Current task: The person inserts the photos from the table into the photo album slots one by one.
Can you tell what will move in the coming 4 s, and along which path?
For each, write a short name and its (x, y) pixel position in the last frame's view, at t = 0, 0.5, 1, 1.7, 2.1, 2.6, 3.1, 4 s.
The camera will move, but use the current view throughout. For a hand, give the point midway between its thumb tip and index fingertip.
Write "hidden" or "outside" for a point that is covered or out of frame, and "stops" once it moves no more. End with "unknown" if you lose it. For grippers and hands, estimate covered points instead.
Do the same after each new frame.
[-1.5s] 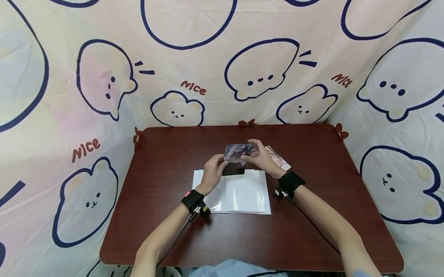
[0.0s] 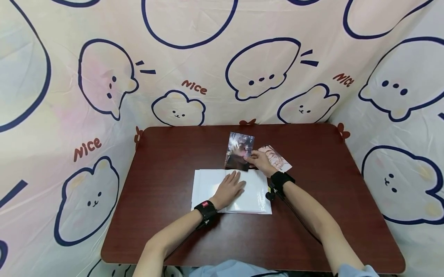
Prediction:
dark purple-toned photo: (239, 152) (240, 150) (241, 153) (242, 157) (242, 158) (241, 162) (241, 176) (242, 189)
right hand: (253, 159) (255, 158) (257, 160) (259, 163) (257, 148) (251, 149) (250, 160) (249, 172)

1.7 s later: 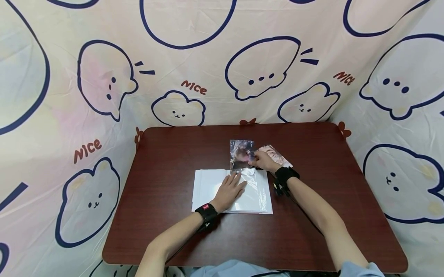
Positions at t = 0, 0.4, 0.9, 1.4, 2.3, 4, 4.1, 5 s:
dark purple-toned photo: (242, 157) (243, 158) (241, 162) (242, 176) (243, 189) hidden hidden hidden
right hand: (259, 163) (257, 148) (252, 148) (250, 160) (249, 171) (267, 153) unknown

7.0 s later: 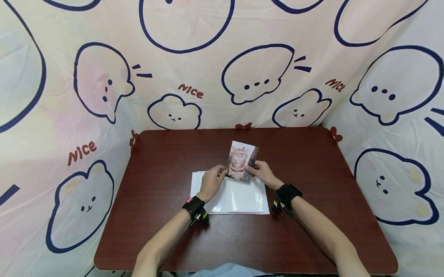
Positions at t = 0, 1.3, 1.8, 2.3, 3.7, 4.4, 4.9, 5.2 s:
pink cat photo: (241, 162) (241, 150) (241, 153) (241, 156) (239, 160) (239, 181) (239, 187) (239, 189)
left hand: (234, 172) (249, 188) (250, 188) (249, 188) (258, 206) (256, 212) stops
right hand: (254, 168) (252, 157) (251, 158) (253, 160) (252, 145) (248, 166) (246, 172) (247, 174)

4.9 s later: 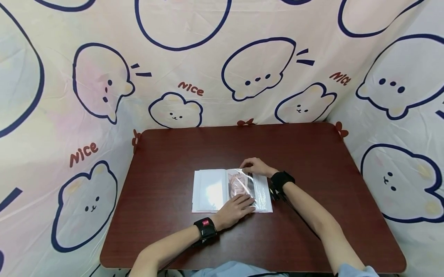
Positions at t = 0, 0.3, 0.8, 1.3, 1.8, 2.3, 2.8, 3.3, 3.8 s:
white photo album: (232, 191) (232, 191) (232, 191) (232, 191) (232, 190) (236, 188) (245, 189) stops
left hand: (259, 211) (259, 210) (211, 180) (200, 182) (203, 180) (212, 170) (239, 182) (248, 186) (242, 162)
right hand: (248, 170) (249, 172) (257, 170) (262, 176) (262, 177) (262, 177) (262, 177) (260, 176) (259, 150)

